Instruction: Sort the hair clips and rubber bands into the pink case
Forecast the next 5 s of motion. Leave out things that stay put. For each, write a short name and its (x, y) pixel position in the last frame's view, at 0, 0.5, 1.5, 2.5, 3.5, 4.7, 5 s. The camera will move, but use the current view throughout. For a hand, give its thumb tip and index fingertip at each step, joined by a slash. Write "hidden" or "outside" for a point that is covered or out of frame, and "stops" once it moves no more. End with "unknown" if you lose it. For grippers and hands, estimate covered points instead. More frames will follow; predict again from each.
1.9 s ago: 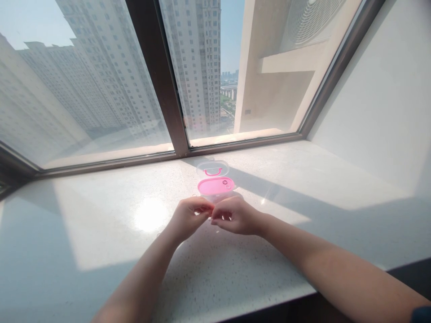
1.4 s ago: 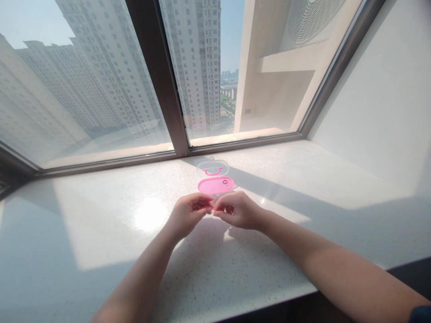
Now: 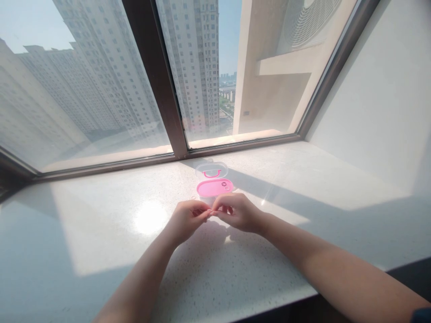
small clear rubber band: (211, 211) (211, 208) (211, 209) (211, 208) (212, 203) (213, 206) (212, 202)
left hand: (213, 212)/(212, 218) (212, 211)/(212, 215) (211, 209)/(209, 213) (211, 207)/(210, 212) (209, 205)/(208, 210) (213, 209)/(214, 214) (210, 205)/(211, 209)
right hand: (213, 215)/(215, 215) (216, 208)/(217, 210) (215, 212)/(214, 214) (216, 211)/(215, 213) (218, 204)/(218, 209) (216, 207)/(216, 212) (217, 203)/(216, 208)

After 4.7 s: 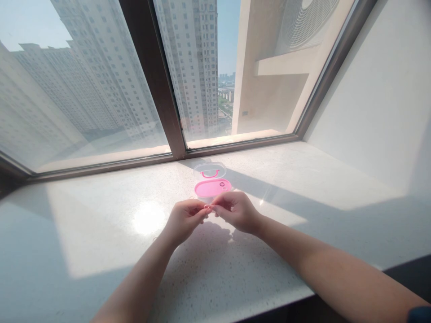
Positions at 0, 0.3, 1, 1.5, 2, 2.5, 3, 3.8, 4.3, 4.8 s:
small clear rubber band: (211, 206) (210, 202) (210, 201) (209, 201) (209, 203) (209, 204) (209, 202) (208, 201) (206, 200) (205, 199)
left hand: (211, 210)/(211, 215) (208, 206)/(208, 209) (206, 204)/(207, 209) (204, 204)/(207, 206) (206, 205)/(211, 210) (207, 204)/(208, 213) (206, 203)/(207, 209) (204, 202)/(204, 209) (200, 198)/(200, 204) (198, 196)/(198, 204)

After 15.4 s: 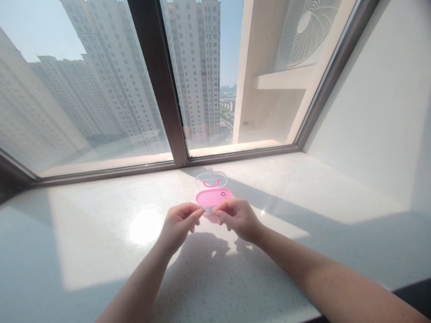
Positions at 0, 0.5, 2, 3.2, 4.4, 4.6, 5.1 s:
small clear rubber band: (209, 211) (209, 212) (212, 222) (212, 217) (214, 215) (213, 213) hidden
left hand: (204, 210)/(203, 217) (205, 211)/(203, 218) (213, 225)/(211, 228) (209, 220)/(210, 223) (212, 222)/(217, 215) (209, 217)/(213, 212) (195, 205)/(195, 206)
right hand: (217, 213)/(216, 219) (217, 213)/(215, 218) (216, 222)/(214, 229) (213, 219)/(207, 217) (213, 218)/(209, 208) (214, 214)/(210, 206) (215, 222)/(210, 219)

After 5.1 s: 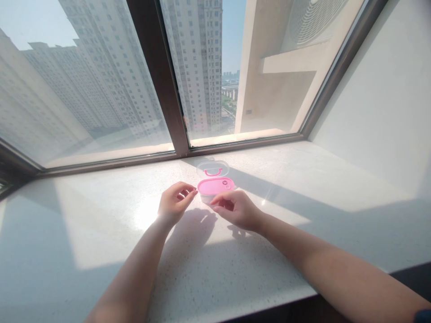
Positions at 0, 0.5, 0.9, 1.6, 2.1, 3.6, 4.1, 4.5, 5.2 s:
left hand: (196, 193)/(196, 194) (190, 200)/(190, 201) (189, 212)/(190, 210) (200, 198)/(197, 198) (205, 195)/(203, 194) (208, 198)/(207, 204) stops
right hand: (216, 209)/(211, 207) (199, 223)/(194, 219) (196, 214)/(196, 214) (221, 205)/(214, 207) (219, 199)/(214, 195) (216, 198)/(218, 205) (217, 198)/(217, 203) stops

